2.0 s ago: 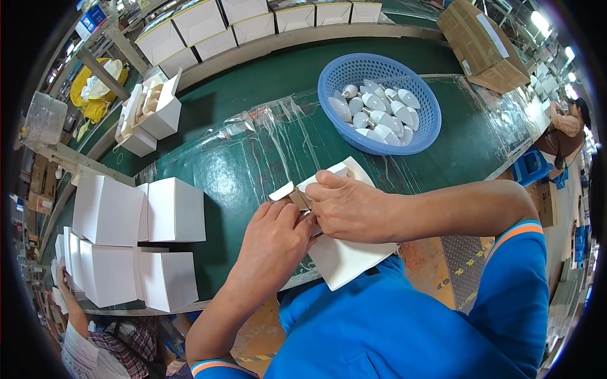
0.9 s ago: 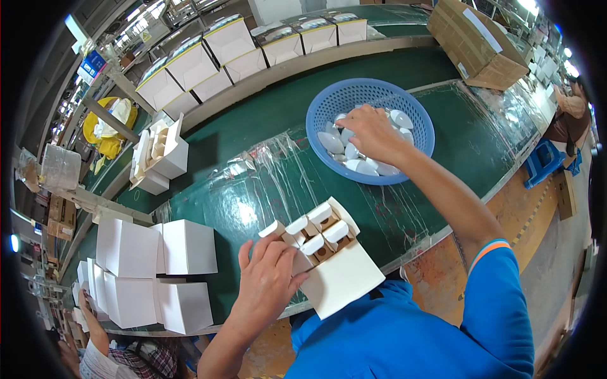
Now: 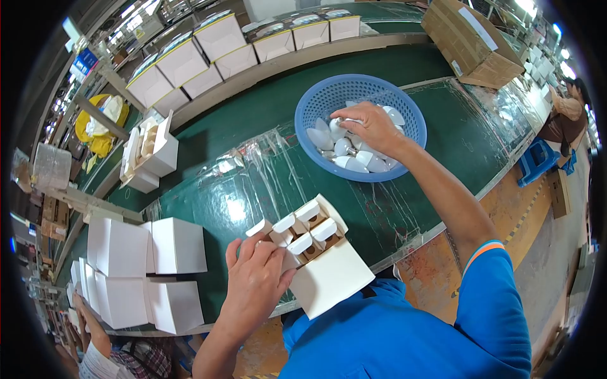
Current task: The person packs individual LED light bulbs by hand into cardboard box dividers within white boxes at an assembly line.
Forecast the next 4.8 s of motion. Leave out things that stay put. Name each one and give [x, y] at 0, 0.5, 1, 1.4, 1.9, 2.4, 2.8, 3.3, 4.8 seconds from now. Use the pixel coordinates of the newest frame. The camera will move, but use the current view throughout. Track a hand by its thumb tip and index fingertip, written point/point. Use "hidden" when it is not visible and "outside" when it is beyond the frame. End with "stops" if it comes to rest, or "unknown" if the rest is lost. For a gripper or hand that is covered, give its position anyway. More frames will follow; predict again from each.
white cardboard box with dividers: [311, 251] [294, 261] [290, 264] [307, 252] [310, 252] [317, 247] [322, 243] [240, 147] [166, 147]
white LED candle bulb: [338, 126] [341, 147] stops
white LED candle bulb: hidden hidden hidden hidden hidden [293, 257] [379, 126] [373, 129] [373, 129]
left hand: [288, 272]/[282, 255] [271, 251]/[276, 229] [276, 286]/[242, 262] [310, 270]/[271, 224] [314, 264]/[275, 226] [314, 262]/[279, 227] [316, 262]/[284, 230] [265, 173]/[221, 173] [189, 214]/[166, 191]
right hand: [343, 124]/[333, 116] [299, 276]/[284, 270] [301, 270]/[295, 264] [295, 264]/[286, 256] [293, 261]/[298, 257] [296, 257]/[285, 250] [382, 132]/[378, 122] [378, 251]/[373, 248] [382, 250]/[376, 245]

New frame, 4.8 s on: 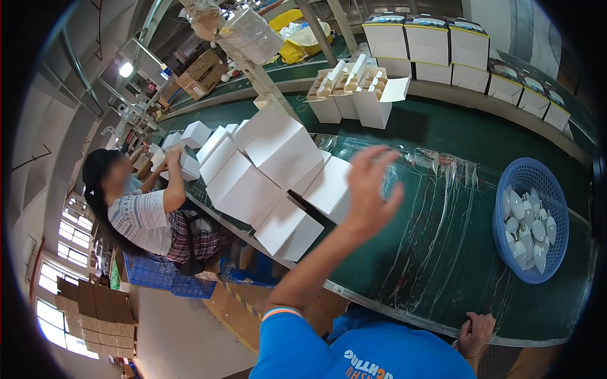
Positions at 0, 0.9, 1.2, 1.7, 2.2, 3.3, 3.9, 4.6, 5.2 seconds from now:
white cardboard box with dividers: [332, 187] [383, 227] [432, 270] [422, 269] [429, 269] [430, 268] [428, 267] [433, 275] [439, 267]
left hand: [395, 185]/[393, 153] [376, 252]/[376, 209] [414, 294]/[430, 253] [414, 296]/[405, 239] [417, 294]/[409, 238] [417, 292]/[409, 242] [416, 294]/[408, 244] [400, 304]/[416, 301] [414, 315]/[429, 278]
right hand: [469, 323]/[470, 316] [469, 318]/[468, 313] [462, 301]/[464, 289] [441, 290]/[433, 268] [440, 291]/[434, 272] [438, 289]/[424, 257] [441, 265]/[429, 242] [437, 326]/[434, 317] [463, 299]/[470, 298]

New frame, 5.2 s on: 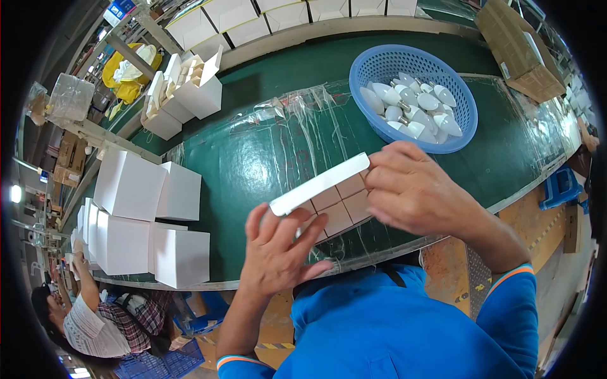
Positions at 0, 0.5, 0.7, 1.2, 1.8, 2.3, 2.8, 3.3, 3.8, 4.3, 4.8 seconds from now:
white cardboard box with dividers: [327, 199] [329, 218] [342, 209] [300, 210] [314, 195] [329, 219] [338, 219] [340, 218] [342, 214] [344, 216] [347, 214]
left hand: [333, 264]/[319, 217] [305, 223]/[288, 180] [338, 223]/[347, 179] [261, 223]/[259, 185] [307, 241]/[274, 202] [333, 245]/[284, 170] [333, 261]/[302, 208] [341, 258]/[304, 197] [340, 254]/[304, 203] [342, 247]/[304, 199] [345, 249]/[305, 197]
right hand: [374, 214]/[380, 207] [388, 223]/[380, 207] [383, 216]/[377, 182] [331, 264]/[305, 239] [373, 220]/[359, 204] [372, 213]/[366, 205] [365, 197]/[349, 182] [370, 190]/[369, 186] [366, 194]/[365, 187] [366, 197]/[359, 186] [374, 199]/[361, 185]

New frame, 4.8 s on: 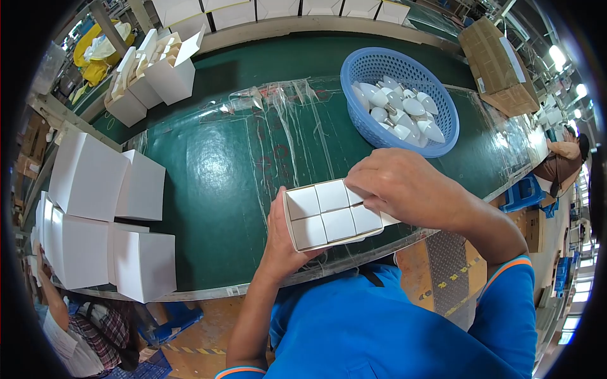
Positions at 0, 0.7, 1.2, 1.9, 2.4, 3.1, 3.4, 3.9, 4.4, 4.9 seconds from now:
left hand: [327, 251]/[283, 196] [326, 248]/[288, 193] [330, 250]/[288, 190] [336, 247]/[287, 190] [331, 247]/[288, 196] [326, 251]/[292, 203] [328, 247]/[294, 197] [328, 247]/[284, 192] [329, 245]/[284, 192] [330, 239]/[287, 190]
right hand: [371, 201]/[359, 185] [342, 210]/[328, 194] [326, 186]/[318, 176] [314, 217]/[314, 208] [305, 184]/[304, 179] [385, 223]/[385, 216] [378, 218]/[382, 212] [357, 238]/[350, 227] [349, 229]/[342, 219] [336, 248]/[327, 239]

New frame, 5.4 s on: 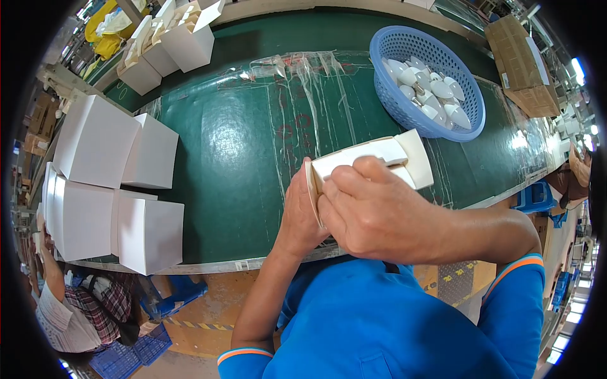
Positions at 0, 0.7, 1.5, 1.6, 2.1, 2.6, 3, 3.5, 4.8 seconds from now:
white cardboard box with dividers: [363, 183] [359, 210] [374, 211] [371, 205] [368, 204] [369, 199] [367, 204] [365, 208] [368, 202]
left hand: [341, 211]/[313, 164] [339, 261]/[288, 193] [366, 208]/[375, 194] [349, 206]/[364, 192] [357, 195]/[372, 175] [356, 191]/[377, 168] [352, 198]/[372, 178] [351, 206]/[374, 183] [339, 190]/[354, 173]
right hand: [346, 214]/[345, 208] [408, 216]/[396, 206] [408, 194]/[397, 184] [410, 185]/[403, 179] [402, 181]/[399, 170] [396, 178]/[392, 163] [399, 188]/[398, 182] [390, 186]/[392, 178] [460, 94]/[456, 76]

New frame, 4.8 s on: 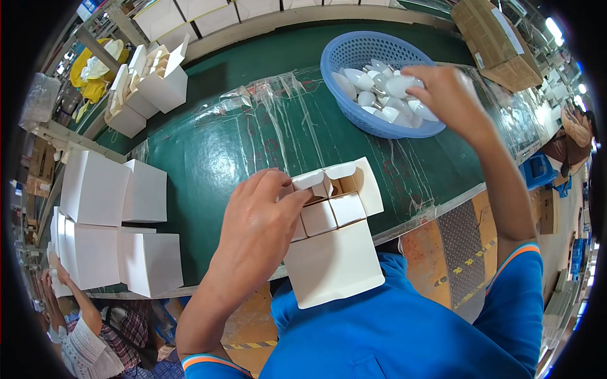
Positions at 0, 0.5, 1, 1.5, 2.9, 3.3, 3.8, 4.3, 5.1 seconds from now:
white LED candle bulb: [402, 86] [398, 100] [398, 100] [398, 100] [398, 100] [398, 100] [398, 100] [398, 100] hidden
white LED candle bulb: hidden hidden hidden hidden hidden hidden hidden [382, 69] [396, 99]
left hand: [292, 209]/[303, 192] [282, 206]/[288, 194] [278, 209]/[281, 189] [280, 214]/[280, 187] [283, 209]/[281, 199] [283, 209]/[280, 201] [283, 210]/[283, 201] [282, 216]/[285, 188] [270, 202]/[274, 184]
right hand: [411, 89]/[404, 72] [339, 220]/[336, 215] [316, 194]/[318, 187] [315, 195]/[313, 189] [322, 190]/[324, 187] [323, 187]/[325, 183] [321, 190]/[321, 184] [408, 75]/[404, 57] [325, 209]/[305, 201]

